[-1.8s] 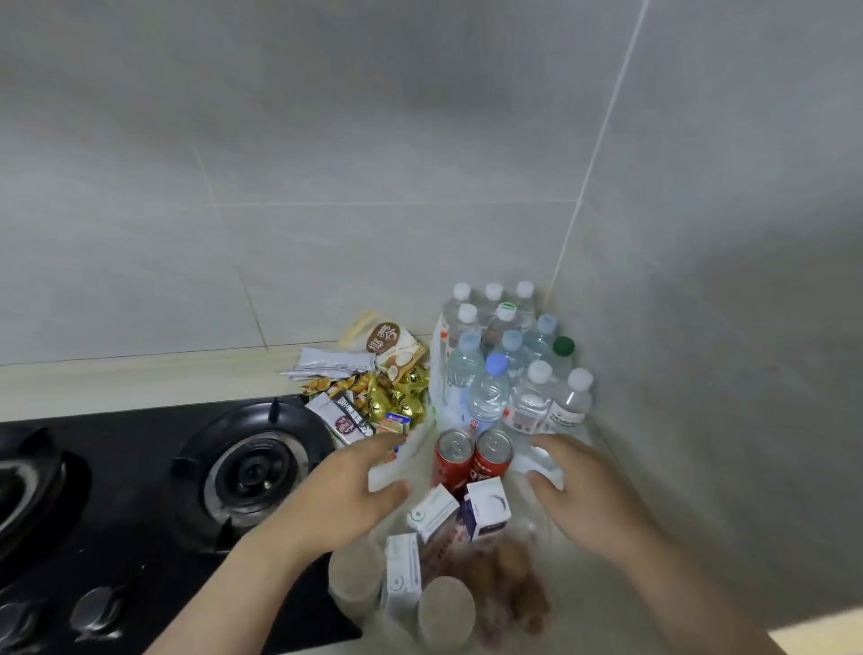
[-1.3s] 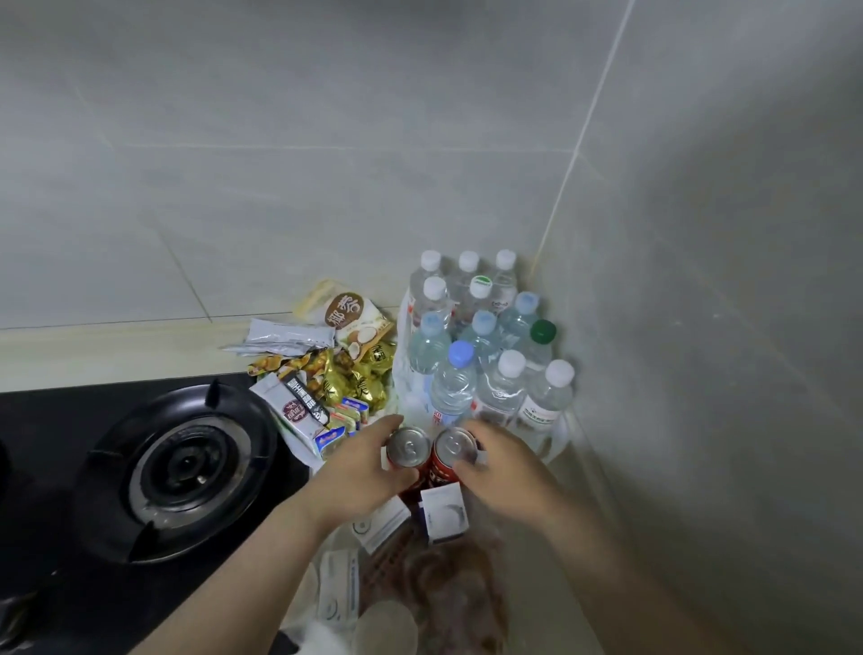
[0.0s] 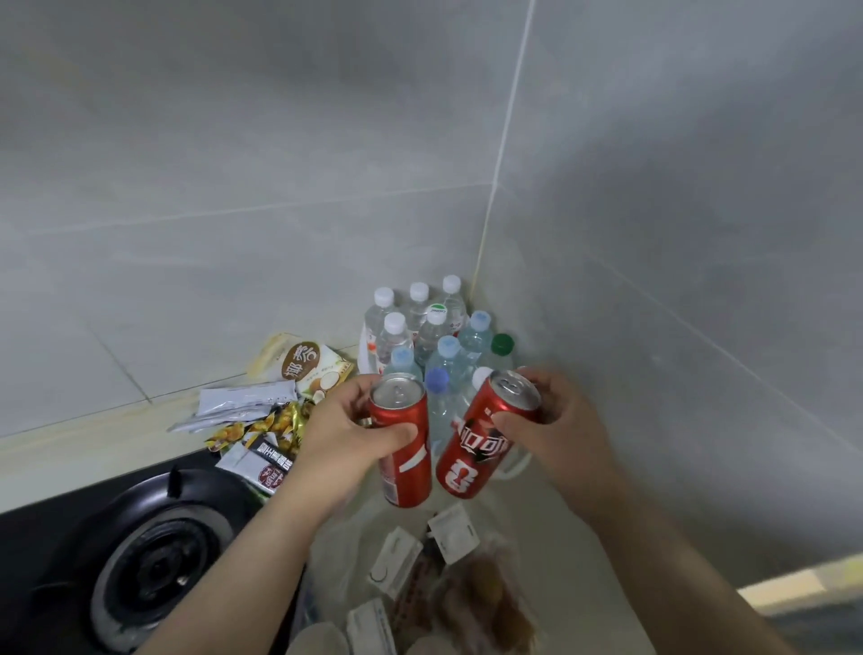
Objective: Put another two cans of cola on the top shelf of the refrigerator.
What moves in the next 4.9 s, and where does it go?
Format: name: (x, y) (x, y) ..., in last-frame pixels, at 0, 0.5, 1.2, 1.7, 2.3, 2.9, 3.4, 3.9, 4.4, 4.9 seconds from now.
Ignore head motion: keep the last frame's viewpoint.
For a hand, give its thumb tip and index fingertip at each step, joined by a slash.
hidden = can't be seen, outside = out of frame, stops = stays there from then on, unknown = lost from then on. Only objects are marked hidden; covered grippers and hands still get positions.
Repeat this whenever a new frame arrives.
red cola can: (402, 440) (510, 499) outside hidden hidden hidden hidden hidden hidden hidden
red cola can: (485, 435) (644, 540) hidden hidden hidden hidden hidden hidden hidden hidden
left hand: (409, 439)/(399, 388) (523, 463)/(531, 421) unknown
right hand: (495, 423)/(507, 386) (668, 505)/(666, 434) unknown

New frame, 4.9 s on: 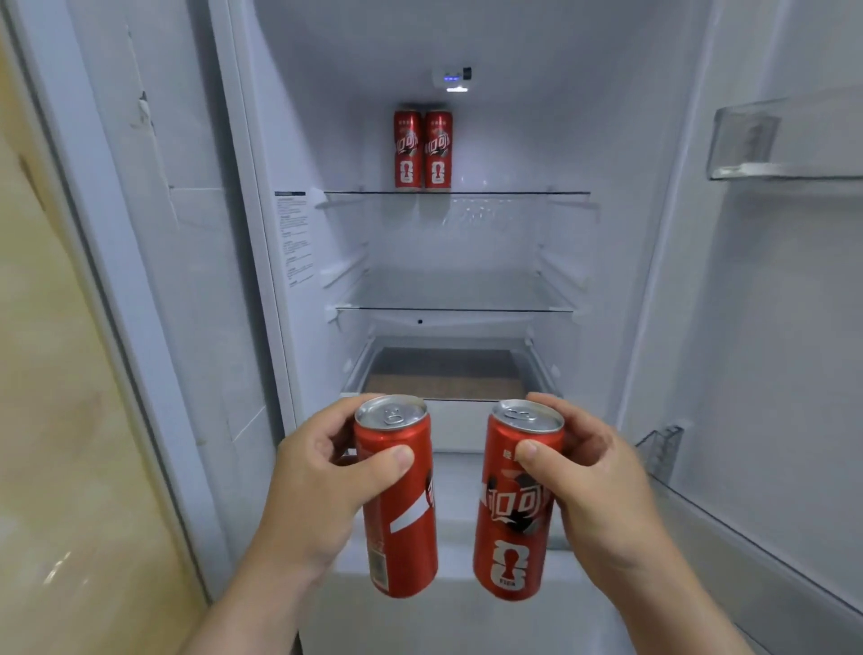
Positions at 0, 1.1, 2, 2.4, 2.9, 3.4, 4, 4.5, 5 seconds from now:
red cola can: (396, 496) (397, 251) (394, 134) (396, 131) (397, 134) (398, 138) (400, 143) (410, 144) (442, 148)
red cola can: (518, 500) (463, 259) (486, 142) (494, 137) (493, 139) (495, 140) (496, 142) stops
left hand: (409, 461)/(405, 399) (404, 209)/(397, 194) (403, 78)/(390, 71) (403, 77)/(395, 74) (406, 85)/(398, 80) (401, 94)/(398, 92) (417, 140)/(395, 135) (421, 150)/(407, 140) (453, 156)/(435, 141)
right hand: (507, 451)/(527, 404) (467, 218)/(491, 205) (479, 77)/(514, 67) (489, 78)/(516, 68) (486, 83)/(509, 79) (485, 104)/(509, 91) (481, 137)/(503, 123) (481, 145)/(499, 135) (477, 157)/(493, 146)

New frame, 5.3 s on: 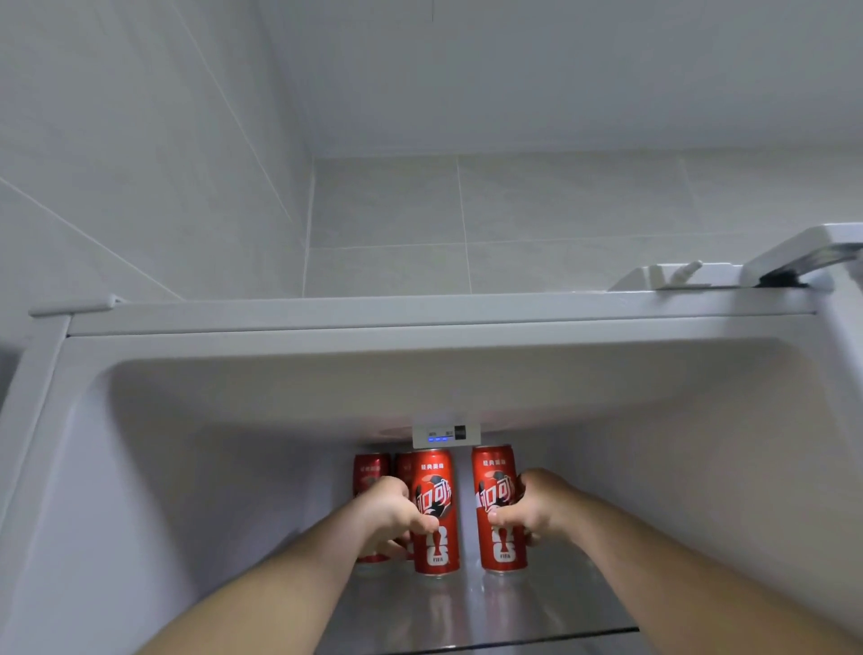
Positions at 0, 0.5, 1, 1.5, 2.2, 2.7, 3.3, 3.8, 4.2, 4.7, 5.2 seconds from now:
red cola can: (434, 512) (445, 508) (450, 507) stops
left hand: (439, 530)/(421, 511) (451, 521)/(435, 500) (461, 492)/(442, 459) (458, 499)/(447, 448) (457, 496)/(445, 447) (459, 492)/(446, 444) (456, 498)/(443, 447) (455, 524)/(432, 532) (426, 548)/(397, 564) (413, 581)/(397, 573) outside/(468, 617)
right hand: (484, 527)/(494, 504) (480, 523)/(486, 501) (482, 519)/(492, 501) (479, 517)/(491, 496) (481, 525)/(490, 502) (482, 522)/(496, 502) (484, 521)/(499, 507) (493, 519)/(495, 517) (487, 517)/(488, 514) (497, 565)/(492, 556) outside/(555, 636)

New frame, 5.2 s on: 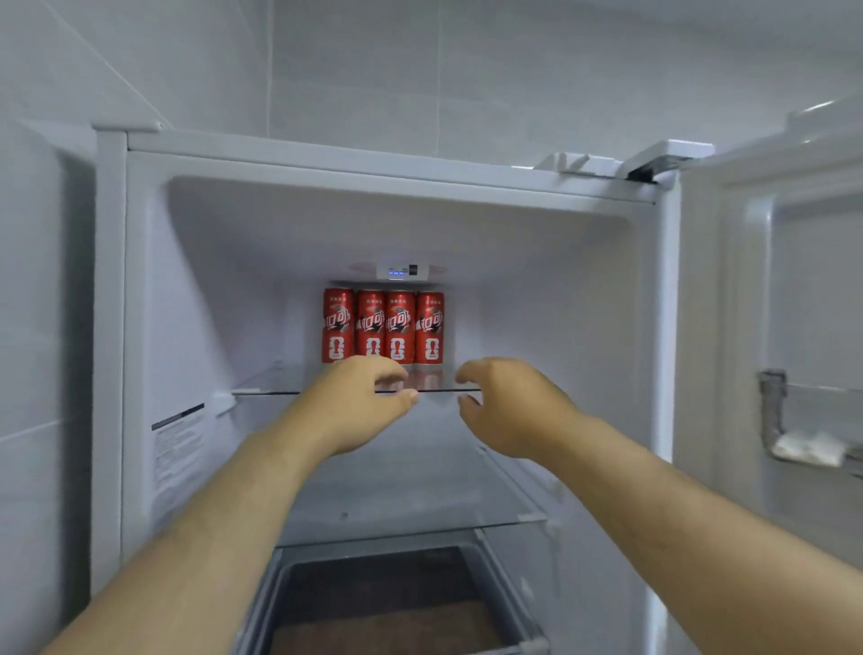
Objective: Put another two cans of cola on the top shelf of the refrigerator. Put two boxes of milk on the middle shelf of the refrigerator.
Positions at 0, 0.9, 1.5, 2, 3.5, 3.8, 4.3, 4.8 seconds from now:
left hand: (415, 388)/(407, 368) outside unknown
right hand: (464, 391)/(456, 379) outside unknown

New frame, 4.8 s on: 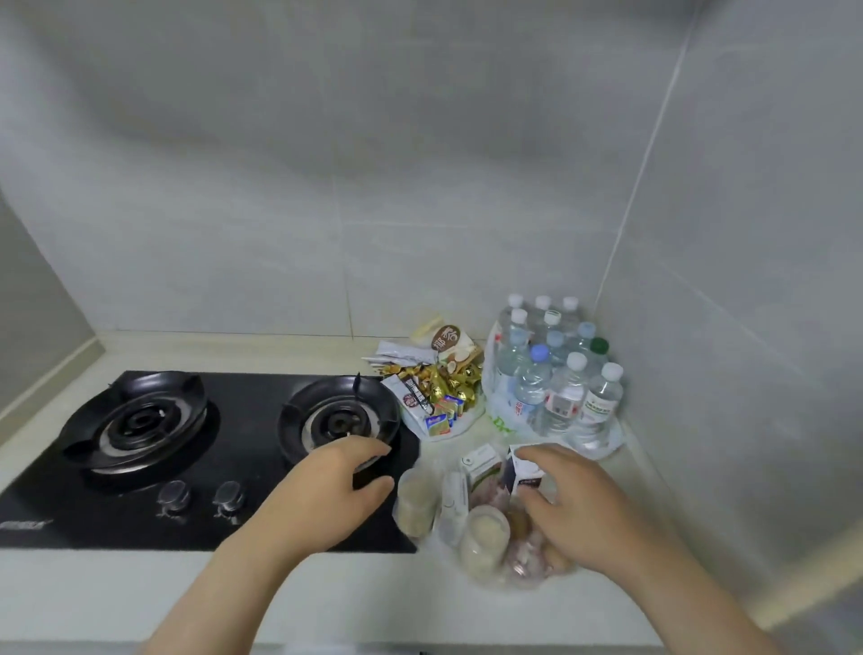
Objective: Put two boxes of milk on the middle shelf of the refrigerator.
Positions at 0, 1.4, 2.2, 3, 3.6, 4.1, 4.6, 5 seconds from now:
white and green milk carton: (452, 506) (452, 506) (454, 508) (450, 449) (397, 407) (341, 430) (196, 495) (115, 636)
white and green milk carton: (481, 467) (481, 467) (480, 468) (483, 426) (462, 398) (425, 400) (311, 423) (258, 483)
left hand: (391, 474)/(391, 435) (462, 483)/(461, 438) (457, 514)/(459, 470) (460, 463)/(464, 418) (381, 370)/(405, 374) (344, 395)/(345, 392) (182, 451)/(177, 453) (73, 597)/(70, 589)
right hand: (522, 486)/(507, 453) (523, 459)/(514, 437) (491, 469)/(472, 447) (489, 428)/(478, 409) (462, 382)/(458, 364) (415, 370)/(413, 360) (297, 395)/(301, 378) (231, 457)/(227, 435)

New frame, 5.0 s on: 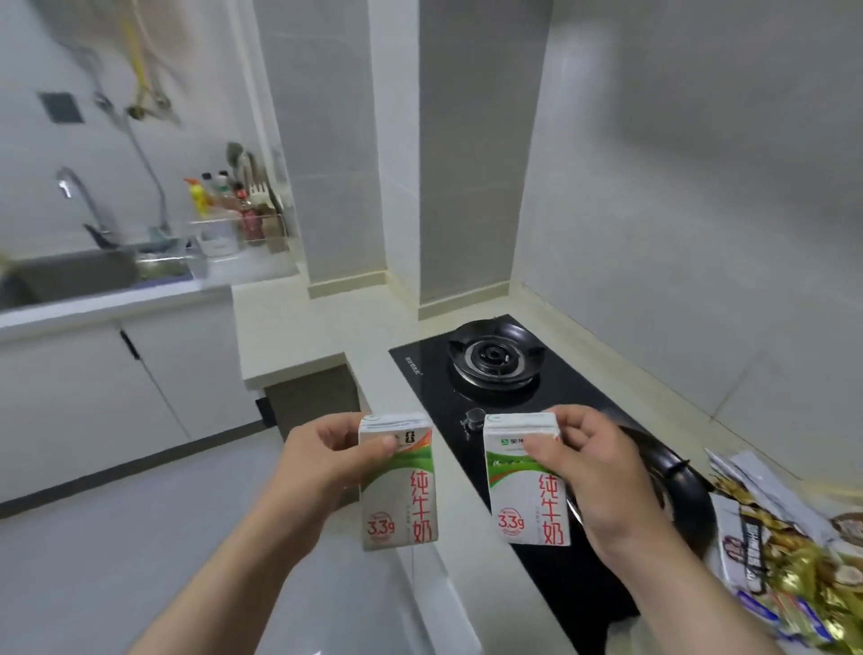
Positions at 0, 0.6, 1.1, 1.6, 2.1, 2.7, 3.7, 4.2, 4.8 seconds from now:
white and green milk carton: (398, 481) outside outside hidden hidden hidden hidden hidden hidden
white and green milk carton: (527, 479) (354, 568) outside outside hidden hidden hidden hidden hidden
left hand: (399, 442)/(402, 433) outside/(127, 605) outside unknown
right hand: (525, 441)/(535, 422) (338, 520)/(348, 476) outside unknown

